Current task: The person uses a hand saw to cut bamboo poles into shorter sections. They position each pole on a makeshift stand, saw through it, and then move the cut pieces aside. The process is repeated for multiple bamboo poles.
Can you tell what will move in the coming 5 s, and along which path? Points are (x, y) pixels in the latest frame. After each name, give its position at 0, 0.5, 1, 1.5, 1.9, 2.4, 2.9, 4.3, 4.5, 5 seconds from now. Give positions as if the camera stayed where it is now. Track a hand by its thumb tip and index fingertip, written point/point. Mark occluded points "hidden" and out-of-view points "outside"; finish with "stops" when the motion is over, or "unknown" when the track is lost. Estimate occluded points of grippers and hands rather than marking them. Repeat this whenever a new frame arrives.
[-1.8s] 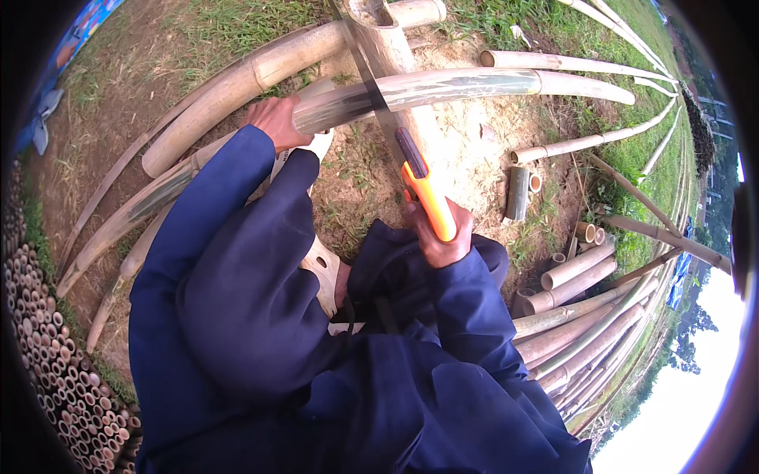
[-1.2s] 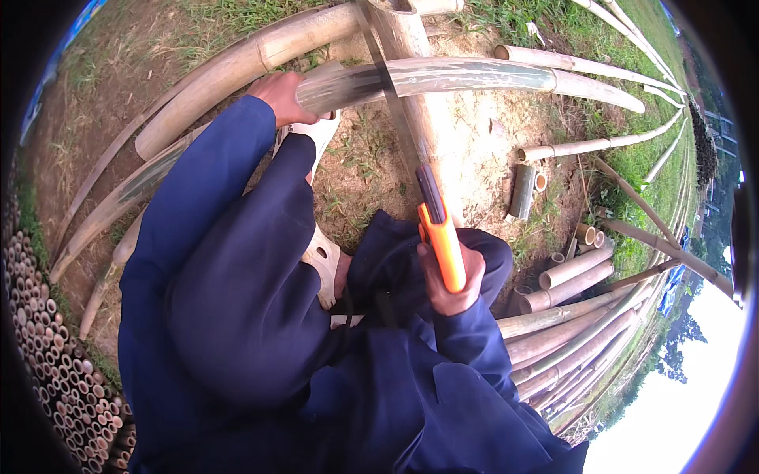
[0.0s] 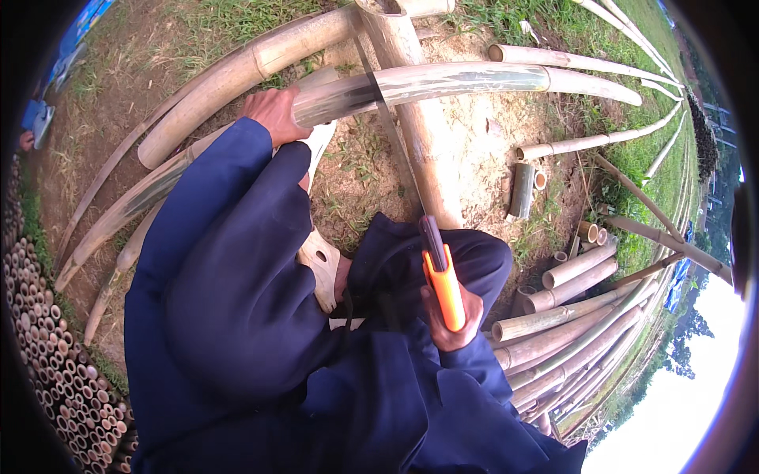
hand saw with orange handle: (415, 196) (421, 212) (425, 220) (419, 202) (421, 219) (424, 209) (381, 89) (387, 109) (396, 125) (404, 155)
green-streaked bamboo pole: (325, 102) (324, 104) (326, 102) (324, 100) (320, 102) (327, 97) (326, 97) (325, 87) (323, 80) (324, 79)
left hand: (304, 129)/(295, 95) (306, 127)/(293, 101) (307, 128)/(296, 101) (304, 127)/(295, 98) (305, 130)/(297, 102) (303, 126)/(295, 102) (319, 120)/(308, 75) (315, 114)/(304, 79) (305, 107)/(299, 73) (299, 110)/(300, 74)
right hand: (425, 283)/(431, 265) (431, 283)/(434, 265) (432, 299)/(438, 274) (427, 275)/(428, 260) (426, 290)/(432, 267) (425, 282)/(432, 255) (382, 164)/(390, 156) (411, 206)/(413, 197) (409, 206)/(412, 187) (414, 240)/(419, 220)

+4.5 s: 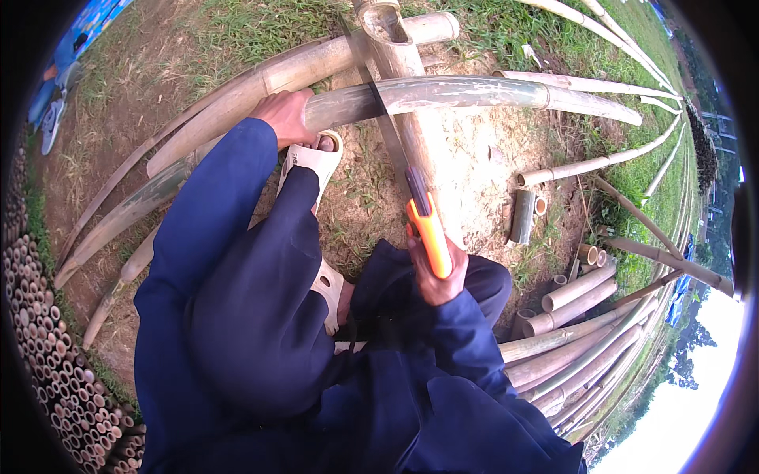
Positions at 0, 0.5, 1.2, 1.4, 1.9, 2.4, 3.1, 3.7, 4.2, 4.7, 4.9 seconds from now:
hand saw with orange handle: (401, 156) (408, 185) (394, 116) (398, 154) (386, 114) (412, 198) (386, 87) (405, 170) (410, 218) (407, 215) (384, 121)
green-streaked bamboo pole: (331, 108) (331, 106) (339, 105) (331, 104) (331, 107) (333, 93) (330, 88) (330, 95) (327, 96) (327, 93) (324, 90)
left hand: (312, 134)/(307, 99) (306, 137)/(308, 100) (316, 132)/(315, 102) (306, 129)/(306, 92) (310, 132)/(309, 78) (301, 119)/(302, 82) (301, 117)/(307, 81) (304, 119)/(307, 80) (299, 121)/(304, 82) stops
right hand: (412, 236)/(415, 218) (416, 268)/(421, 249) (404, 191)/(408, 194) (402, 237)/(407, 231) (393, 184)/(395, 181) (419, 280)/(423, 265) (389, 157)/(393, 159) (407, 256)/(413, 241) (412, 282)/(414, 269) (409, 274)/(412, 258) (386, 194)/(390, 190)

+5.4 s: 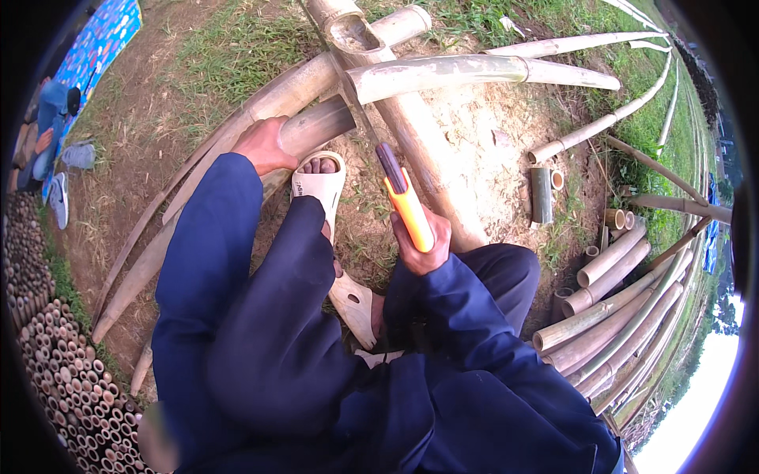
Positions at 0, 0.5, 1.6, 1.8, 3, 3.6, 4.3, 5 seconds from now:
hand saw with orange handle: (376, 140) (582, 206) (510, 142) (505, 138) (510, 145) stops
green-streaked bamboo pole: (302, 133) (230, 157) (330, 151) stops
pale green-patched bamboo section: (486, 69) (486, 69) (520, 71) (535, 80) (542, 308) (577, 378) (604, 354) hidden
left hand: (291, 162)/(286, 121) (289, 144)/(280, 102) (369, 104)/(354, 67) (384, 123)/(362, 82) (546, 321)/(525, 315) (558, 403)/(565, 359) (153, 79)/(147, 48) (226, 232)/(232, 235)
right hand: (394, 216)/(398, 214) (558, 298)/(563, 289) (485, 186)/(495, 180) (463, 176)/(488, 157) (455, 420)/(478, 400) (475, 433)/(494, 427) (538, 405)/(562, 410) (426, 161)/(433, 132)

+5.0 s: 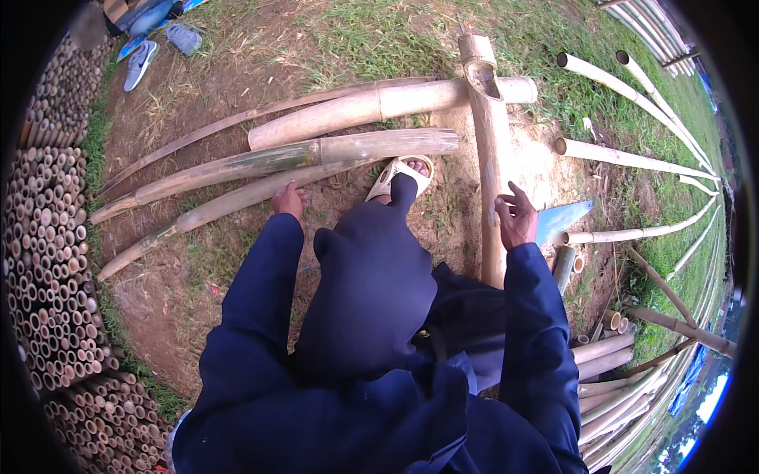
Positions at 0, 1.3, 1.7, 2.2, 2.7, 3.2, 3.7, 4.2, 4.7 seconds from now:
green-streaked bamboo pole: (279, 158) (279, 158) (279, 158) (279, 158) (279, 158) (287, 158) (346, 154) stops
weathered bamboo pole section: (243, 198) (284, 194) (281, 199) (281, 178) (283, 153) (317, 137) stops
left hand: (294, 178)/(296, 183) (280, 187)/(281, 200) (262, 196)/(267, 200) (266, 171)/(268, 178) (268, 140)/(267, 153) (296, 167)/(278, 157) (313, 163)/(302, 149) (383, 197)/(393, 215) (321, 174)/(330, 188)
right hand: (498, 200)/(510, 182) (450, 143)/(467, 141) (452, 143)/(452, 148) (476, 146)/(472, 149) (459, 116)/(462, 124) (452, 145)/(461, 139) (511, 313)/(531, 298) (531, 290)/(533, 293) (563, 154)/(560, 166)

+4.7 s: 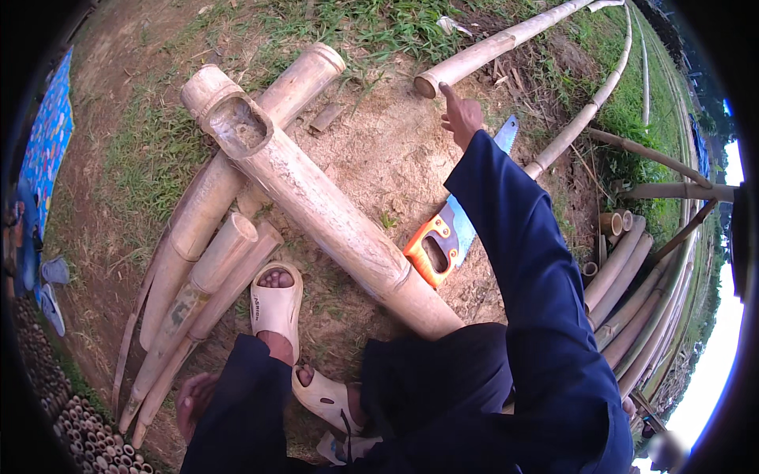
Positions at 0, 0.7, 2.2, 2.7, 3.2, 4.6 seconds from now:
long pale bamboo pole: (516, 36) (538, 35) (506, 83) (460, 94) (429, 140) (231, 335)
left hand: (187, 391)/(210, 374) (186, 387)/(199, 361) (239, 313)/(210, 276) (147, 398)/(133, 381) (188, 316)/(182, 311) (177, 416)/(157, 397)
right hand: (441, 87)/(449, 101) (443, 83)/(442, 88) (460, 373)/(459, 358) (511, 350)/(519, 333) (476, 358)/(495, 340) (497, 350)/(514, 327)

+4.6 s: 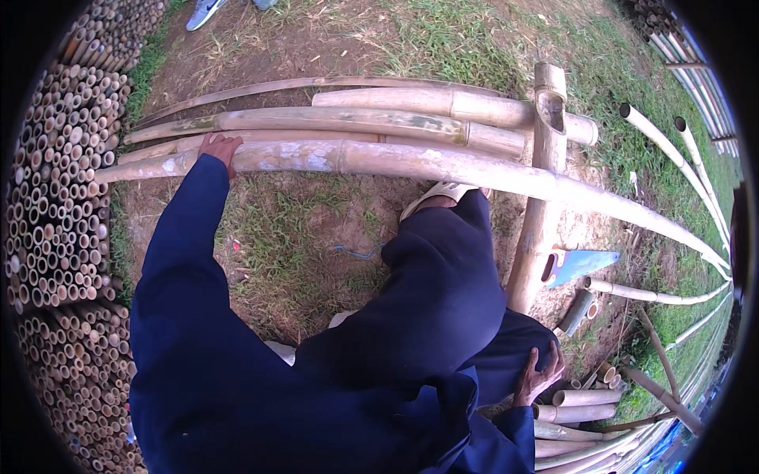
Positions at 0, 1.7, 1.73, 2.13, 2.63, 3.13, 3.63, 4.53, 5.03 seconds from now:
long pale bamboo pole: (486, 173) (518, 198) stops
thin bamboo strip: (314, 82) (369, 79) (363, 75) (373, 98) (330, 148) (309, 154) (316, 155) (374, 174) (390, 171)
left hand: (229, 176)/(238, 144) (379, 73)/(381, 67) (377, 68)/(380, 61) (379, 94)/(390, 85) (359, 164)/(355, 142) (330, 174)/(318, 156) (345, 175)/(329, 156) (401, 191)/(413, 164) (411, 194)/(421, 167)
right hand: (536, 350)/(555, 343) (525, 343)/(543, 337) (527, 341)/(544, 335) (537, 250)/(577, 214) (526, 225)/(537, 224) (511, 205)/(512, 176) (528, 199)/(526, 170) (504, 203)/(503, 179) (544, 272)/(548, 270)

